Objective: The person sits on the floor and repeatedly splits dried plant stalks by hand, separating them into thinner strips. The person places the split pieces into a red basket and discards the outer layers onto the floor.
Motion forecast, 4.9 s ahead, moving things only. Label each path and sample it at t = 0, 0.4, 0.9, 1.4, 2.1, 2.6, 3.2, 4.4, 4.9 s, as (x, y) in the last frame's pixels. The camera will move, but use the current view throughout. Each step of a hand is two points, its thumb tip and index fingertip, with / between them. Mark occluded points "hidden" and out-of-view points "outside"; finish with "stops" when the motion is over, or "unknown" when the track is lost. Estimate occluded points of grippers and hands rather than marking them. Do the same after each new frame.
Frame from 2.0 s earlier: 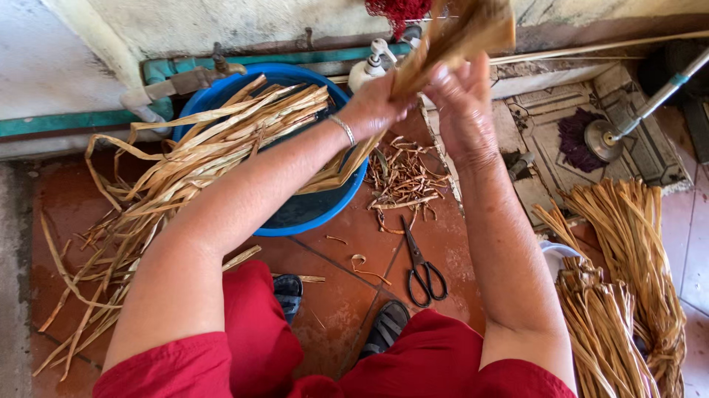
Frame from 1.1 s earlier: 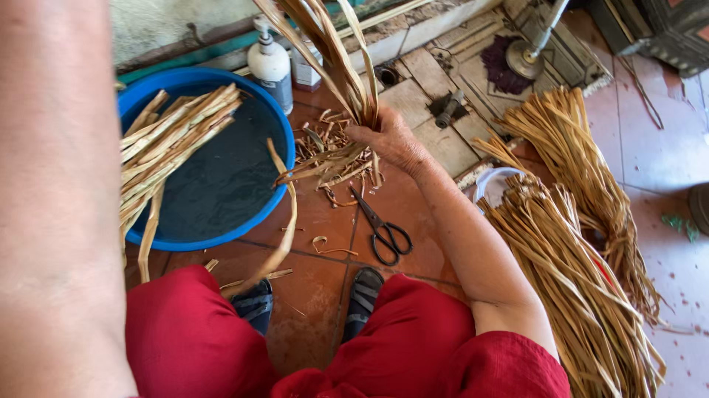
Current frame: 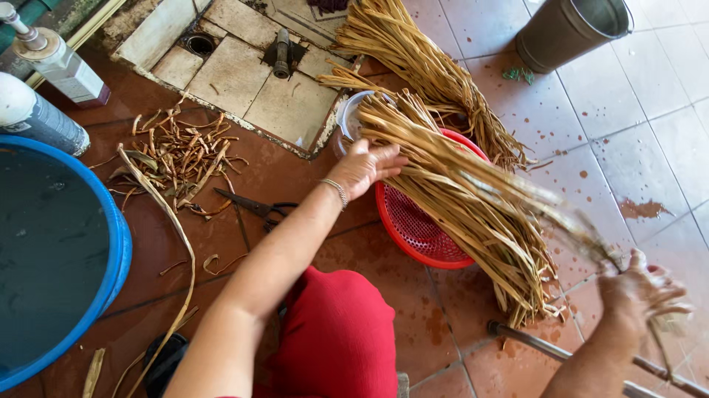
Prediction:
bundle of dried stalks: (487, 182) (462, 198) (454, 184) hidden hidden hidden hidden hidden hidden
long dried stalk: (186, 243) (186, 243) (181, 240) (191, 241) (195, 230) (255, 225) (198, 221) (220, 132) (239, 138)
left hand: (393, 146)/(372, 139) (341, 184)/(342, 173) (204, 210)/(207, 209) (209, 231)/(200, 237) (207, 229)/(203, 225) (260, 255)/(258, 251) (223, 137)/(237, 139) (240, 143)/(249, 159) (236, 178)/(250, 198)
right hand: (601, 256)/(628, 250) (410, 201)/(426, 164) (442, 156)/(444, 154) (455, 160)/(466, 142) (302, 195)/(300, 189) (270, 165)/(256, 170) (223, 121)/(207, 124) (250, 12)/(241, 14) (320, 2)/outside

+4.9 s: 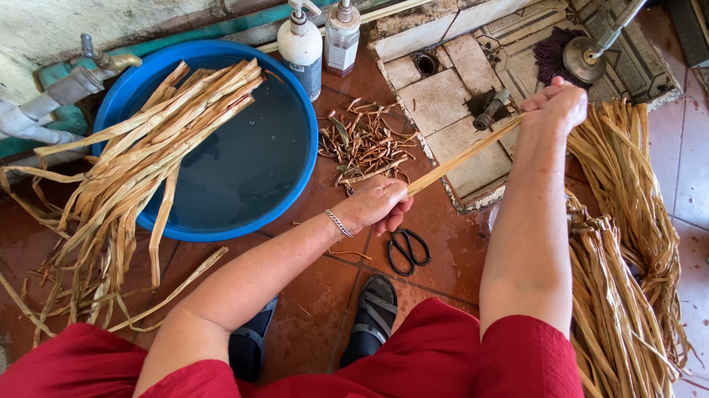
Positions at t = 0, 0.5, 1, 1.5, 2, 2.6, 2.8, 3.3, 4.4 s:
long dried stalk: (443, 169) (457, 180) (405, 161) (283, 177) (257, 208) hidden hidden hidden hidden
small bunch of dried stalks: hidden hidden hidden hidden hidden (275, 170) (278, 175) (271, 186) (327, 177)
left hand: (403, 189)/(401, 212) (356, 204)/(349, 227) (258, 190)/(248, 210) (143, 215)/(124, 189) (215, 142)/(216, 138) (250, 210)/(241, 207) (228, 223)/(208, 198) (302, 136)/(302, 156) (296, 191)/(295, 212)
right hand: (568, 89)/(561, 78) (649, 130)/(642, 110) (665, 86)/(646, 76) (320, 100)/(318, 98) (269, 147)/(265, 151) (306, 117)/(302, 118) (321, 113)/(314, 112) (311, 115)/(297, 119) (436, 112)/(430, 107)

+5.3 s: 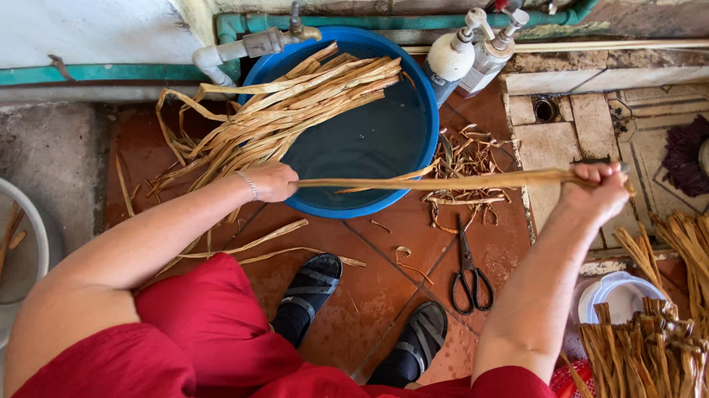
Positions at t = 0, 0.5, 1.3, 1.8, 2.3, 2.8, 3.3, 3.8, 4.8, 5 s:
small bunch of dried stalks: (432, 184) (398, 168) (383, 154) (392, 165) (452, 160) (480, 174) (484, 194) (467, 159) (443, 187) (413, 177)
left hand: (297, 189)/(296, 190) (320, 184)/(313, 183) (344, 163)/(342, 164) (415, 131)/(405, 143) (462, 164)/(453, 168) (445, 185)/(428, 192) (362, 188)/(352, 192) (318, 180)/(309, 170) (310, 146)/(309, 142) (304, 130)/(305, 132)
right hand: (625, 173)/(618, 169) (383, 132)/(376, 131) (409, 122)/(405, 121) (422, 125)/(408, 114) (511, 116)/(510, 121) (614, 171)/(609, 158) (689, 233)/(686, 215) (617, 134)/(608, 135) (462, 134)/(453, 143) (422, 139)/(411, 144)

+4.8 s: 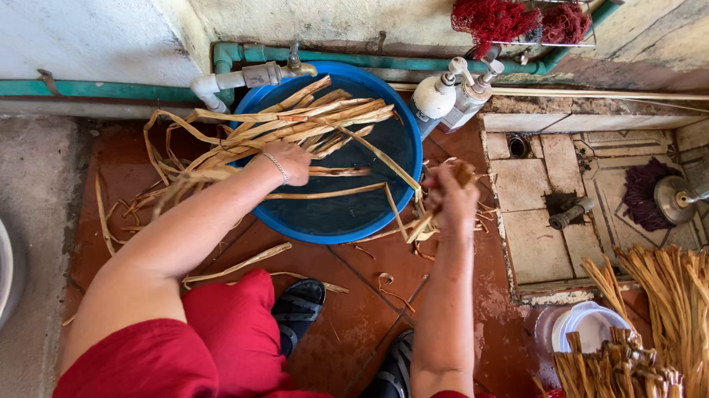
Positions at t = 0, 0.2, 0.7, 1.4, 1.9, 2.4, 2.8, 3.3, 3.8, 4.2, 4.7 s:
small bunch of dried stalks: (427, 216) (398, 204) (406, 203) (416, 198) (409, 196) (400, 203) (407, 203) (421, 210) (436, 229) (461, 249) (472, 236)
left hand: (298, 170)/(296, 165) (293, 155)/(294, 156) (387, 182)/(386, 179) (411, 179)/(409, 178) (412, 176)/(406, 174) (433, 177)/(423, 193) (431, 192)/(423, 210) (420, 213)/(413, 231) (402, 239)/(394, 255) (357, 252)/(343, 269) (313, 211)/(307, 221)
right hand: (445, 166)/(437, 174) (408, 168)/(396, 173) (429, 170)/(426, 170) (424, 173)/(429, 172) (422, 167)/(420, 164) (450, 164)/(432, 162) (469, 167)/(459, 172) (498, 181)/(493, 181) (542, 214)/(540, 210) (599, 274)/(595, 259) (659, 266)/(642, 266)

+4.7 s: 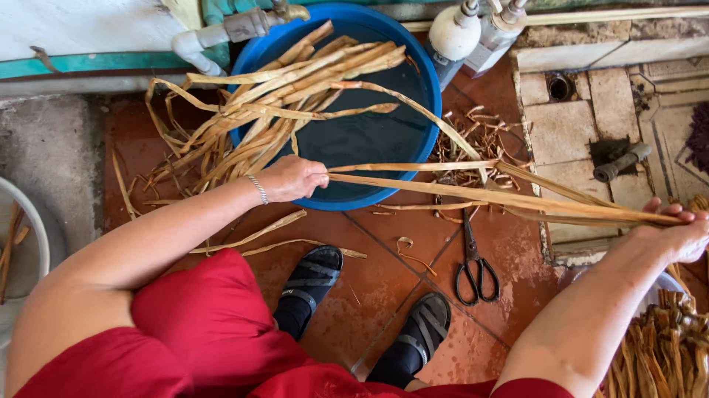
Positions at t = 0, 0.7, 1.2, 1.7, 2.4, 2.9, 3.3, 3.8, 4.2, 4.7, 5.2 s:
small bunch of dried stalks: (498, 195) (431, 171) (428, 161) (424, 168) (459, 168) (486, 180) (502, 188) (508, 160) (450, 154) (509, 160) (424, 159)
left hand: (326, 177)/(321, 187) (363, 122)/(366, 115) (411, 156)/(411, 138) (446, 138)/(438, 154) (415, 178)/(401, 194) (382, 183)/(368, 196) (334, 171)/(322, 184) (299, 172)/(294, 170) (295, 95)/(288, 92) (310, 112)/(304, 111) (335, 91)/(338, 99)
right hand: outside/(704, 220) (477, 123)/(479, 134) (454, 126)/(452, 125) (467, 127)/(451, 124) (565, 151)/(561, 156) (626, 191)/(624, 187) (679, 222)/(677, 206) (706, 156)/(684, 149) (554, 117)/(533, 121) (661, 157)/(654, 152) (460, 114)/(445, 106)

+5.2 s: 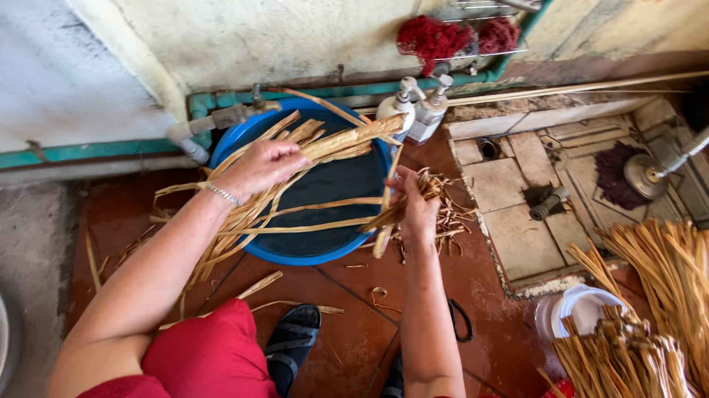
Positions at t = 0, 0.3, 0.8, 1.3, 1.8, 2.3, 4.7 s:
small bunch of dried stalks: (388, 212) (385, 204) (379, 212) (383, 209) (403, 219) (419, 225) (395, 197)
left hand: (305, 162)/(308, 168) (341, 207)/(342, 204) (388, 188)/(390, 187) (390, 198)/(386, 215) (386, 226)/(382, 241) (377, 243)/(371, 257) (301, 248)/(301, 244)
right hand: (412, 173)/(399, 168) (416, 172)/(416, 168) (400, 178)/(384, 174) (424, 172)/(414, 178) (465, 182)/(457, 184) (506, 192)/(502, 191) (345, 193)/(343, 183)

